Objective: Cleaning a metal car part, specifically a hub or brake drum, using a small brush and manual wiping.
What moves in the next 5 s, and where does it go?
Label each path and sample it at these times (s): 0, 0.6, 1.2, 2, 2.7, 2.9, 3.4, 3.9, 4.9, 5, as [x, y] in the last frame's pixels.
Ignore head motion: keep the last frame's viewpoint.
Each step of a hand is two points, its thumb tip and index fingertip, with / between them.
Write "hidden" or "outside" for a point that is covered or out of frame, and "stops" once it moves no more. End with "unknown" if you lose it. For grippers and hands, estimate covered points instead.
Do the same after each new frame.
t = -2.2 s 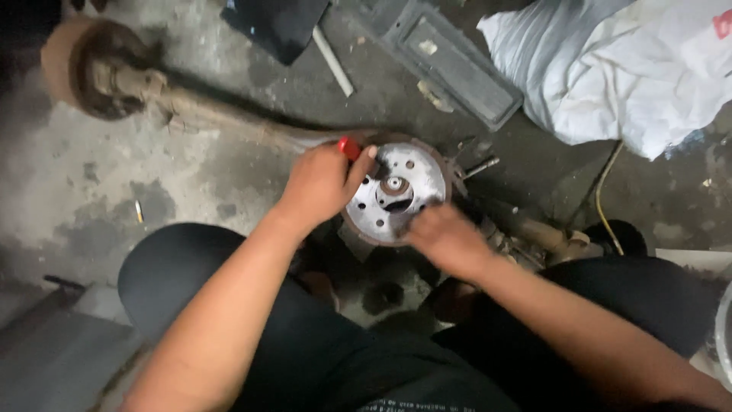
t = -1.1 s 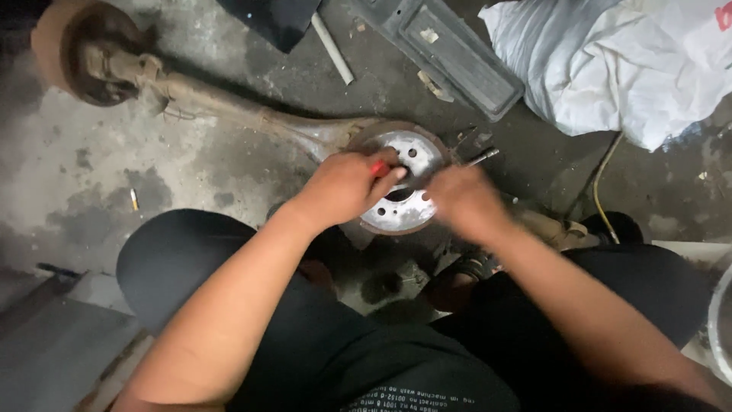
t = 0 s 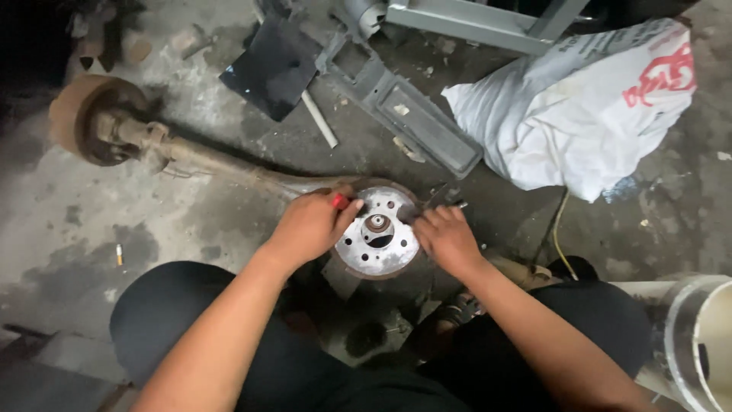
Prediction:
red lighter: [340, 201] [339, 197] [338, 199] [341, 197] [306, 170] [308, 175] [329, 183] [327, 184] [356, 224] [336, 211]
dark piece of sandpaper: [408, 214] [381, 246] [382, 254] [406, 210] [399, 235] [397, 242] [393, 260] [410, 223] [422, 201] [419, 209]
left hand: [358, 210]/[347, 208] [359, 205]/[348, 204] [359, 208]/[346, 211] [357, 207]/[339, 215] [323, 173]/[315, 191] [328, 175]/[314, 197] [352, 189]/[340, 185] [349, 189]/[332, 199] [365, 234]/[350, 240] [361, 225]/[346, 230]
right hand: [415, 236]/[417, 242] [409, 246]/[407, 236] [398, 258]/[400, 261] [415, 234]/[419, 234] [369, 222]/[366, 220] [378, 201]/[381, 200] [408, 272]/[403, 270] [417, 245]/[417, 246] [417, 240]/[419, 237] [423, 232]/[426, 229]

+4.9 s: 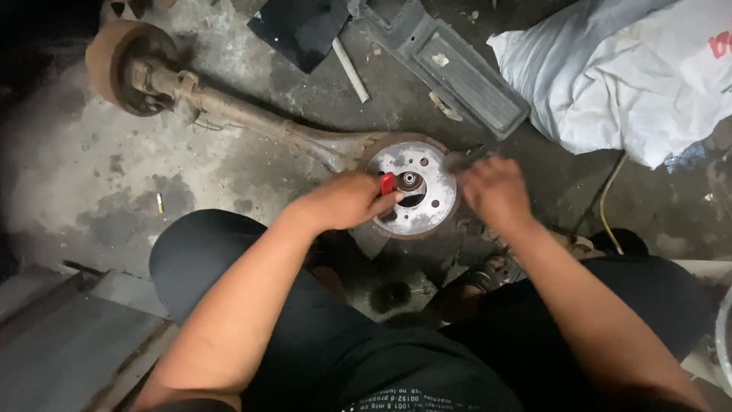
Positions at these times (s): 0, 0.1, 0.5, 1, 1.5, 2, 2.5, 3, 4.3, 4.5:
red lighter: [388, 183] [367, 168] [330, 131] [347, 130] [360, 150] [383, 160] [357, 152] stops
dark piece of sandpaper: [457, 162] [454, 172] [436, 149] [438, 168] [440, 187] [420, 221] [432, 206] [419, 218] [443, 186] [444, 185]
left hand: [397, 194]/[380, 200] [393, 184]/[377, 189] [359, 140]/[348, 141] [367, 139]/[356, 129] [380, 157]/[372, 146] [403, 172]/[392, 167] [380, 157]/[369, 152] [378, 155]/[367, 149] [376, 155]/[366, 147] [378, 157]/[367, 153]
right hand: [449, 204]/[452, 201] [456, 196]/[460, 193] [440, 169]/[440, 166] [403, 195]/[406, 190] [449, 209]/[450, 206] [437, 229]/[437, 229] [444, 222]/[440, 218] [433, 228]/[435, 226] [445, 214]/[448, 211] [445, 213]/[449, 212]

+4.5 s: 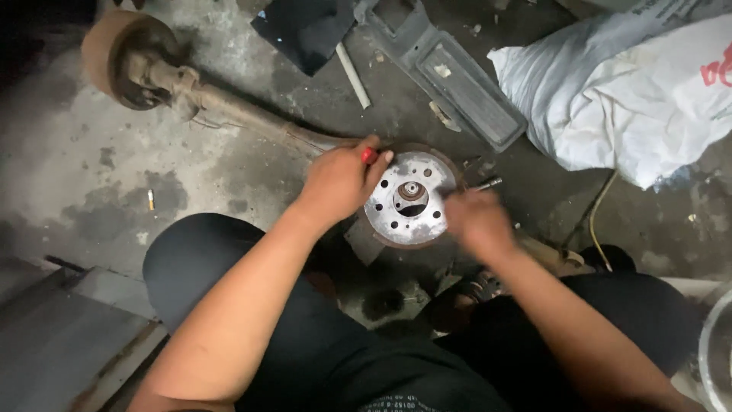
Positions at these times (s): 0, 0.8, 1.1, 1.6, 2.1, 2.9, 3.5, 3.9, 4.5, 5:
red lighter: [368, 154] [350, 142] [327, 124] [316, 120] [326, 121] [336, 126] [340, 122] [379, 158] [410, 218] [370, 165]
dark piece of sandpaper: [446, 192] [436, 204] [422, 202] [403, 189] [385, 176] [386, 208] [387, 232] [425, 225] [462, 183] [415, 236]
left hand: [388, 162]/[376, 157] [373, 148]/[362, 137] [355, 130]/[344, 137] [342, 122]/[332, 134] [350, 125]/[341, 131] [358, 131]/[349, 130] [361, 130]/[352, 135] [397, 168]/[386, 161] [430, 233]/[408, 237] [388, 180]/[360, 195]
right hand: [446, 220]/[450, 219] [441, 228]/[444, 227] [430, 231]/[431, 228] [393, 184]/[396, 182] [408, 178]/[415, 175] [397, 172]/[401, 169] [397, 250]/[399, 245] [434, 243]/[430, 241] [464, 200]/[470, 198] [427, 246]/[427, 245]

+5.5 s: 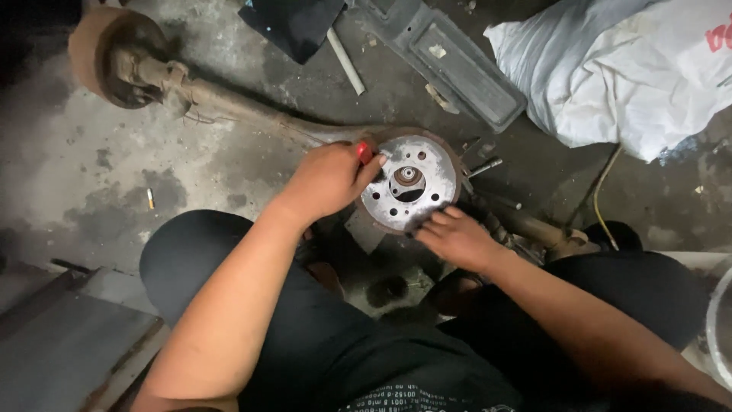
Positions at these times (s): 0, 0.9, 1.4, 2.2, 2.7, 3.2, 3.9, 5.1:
red lighter: [364, 152] [378, 159] [366, 145] [349, 156] [351, 146] [349, 154] [352, 157] [347, 151]
dark piece of sandpaper: [419, 222] [423, 194] [436, 184] [468, 180] [472, 171] [469, 180] [469, 180] [470, 163]
left hand: [381, 166]/[357, 180] [390, 166]/[365, 187] [384, 160]/[360, 174] [364, 161]/[353, 155] [363, 148]/[357, 140] [361, 158]/[351, 150] [362, 160]/[353, 152] [359, 154]/[353, 143]
right hand: [423, 237]/[426, 239] [429, 215]/[435, 216] [439, 208]/[442, 207] [462, 181]/[469, 175] [466, 173]/[466, 170] [460, 178]/[465, 173] [462, 181]/[467, 174] [456, 160]/[474, 160]

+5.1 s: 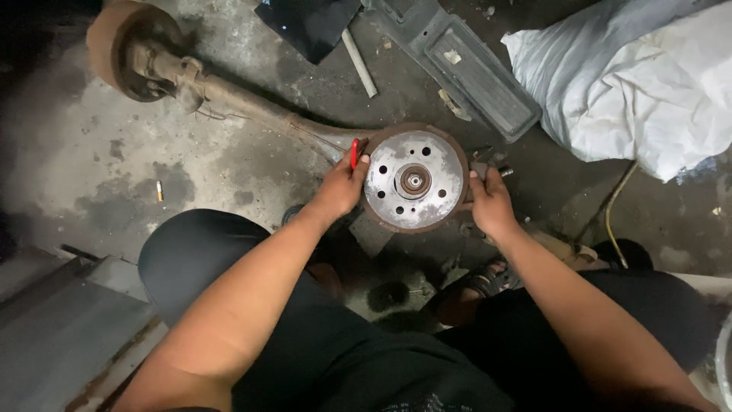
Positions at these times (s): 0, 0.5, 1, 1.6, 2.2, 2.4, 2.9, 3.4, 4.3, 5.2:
red lighter: [355, 152] [357, 161] [363, 154] [397, 202] [399, 202] [395, 204] [388, 202] [357, 163] [359, 167] [373, 162]
dark piece of sandpaper: [479, 171] [477, 179] [481, 177] [434, 182] [436, 179] [432, 183] [433, 159] [465, 157] [468, 166] [430, 168]
left hand: [366, 156]/[361, 144] [371, 162]/[364, 152] [372, 159]/[368, 144] [385, 201]/[401, 178] [387, 202]/[405, 173] [383, 204]/[402, 176] [382, 205]/[391, 182] [368, 174]/[355, 165] [373, 169]/[363, 159] [384, 175]/[377, 140]
right hand: [465, 167]/[484, 168] [464, 180]/[480, 179] [472, 177]/[479, 176] [442, 197]/[431, 186] [446, 193]/[435, 181] [441, 201]/[429, 190] [443, 186]/[434, 173] [461, 159]/[465, 155] [441, 167]/[467, 156] [444, 187]/[433, 176]

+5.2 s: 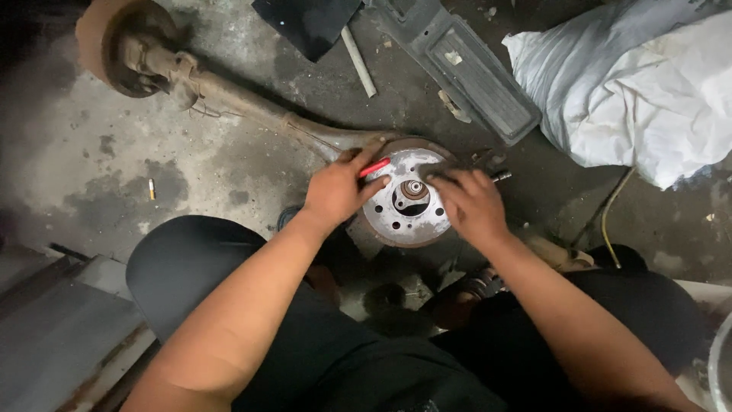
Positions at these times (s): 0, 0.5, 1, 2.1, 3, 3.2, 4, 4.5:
red lighter: [374, 167] [371, 168] [371, 168] [371, 162] [370, 167] [370, 167] [367, 165] [357, 141]
dark piece of sandpaper: [432, 173] [429, 173] [405, 184] [425, 173] [427, 231] [445, 204] [436, 188] [430, 179]
left hand: [386, 181]/[379, 145] [386, 180]/[372, 152] [389, 179]/[374, 147] [382, 169]/[375, 147] [383, 172]/[376, 147] [382, 172]/[375, 146] [380, 171]/[371, 148] [373, 148]/[356, 132]
right hand: [446, 193]/[435, 182] [443, 188]/[428, 177] [415, 203]/[405, 187] [427, 201]/[419, 178] [432, 252]/[421, 242] [450, 231]/[440, 213] [444, 207]/[434, 193] [440, 202]/[430, 190]

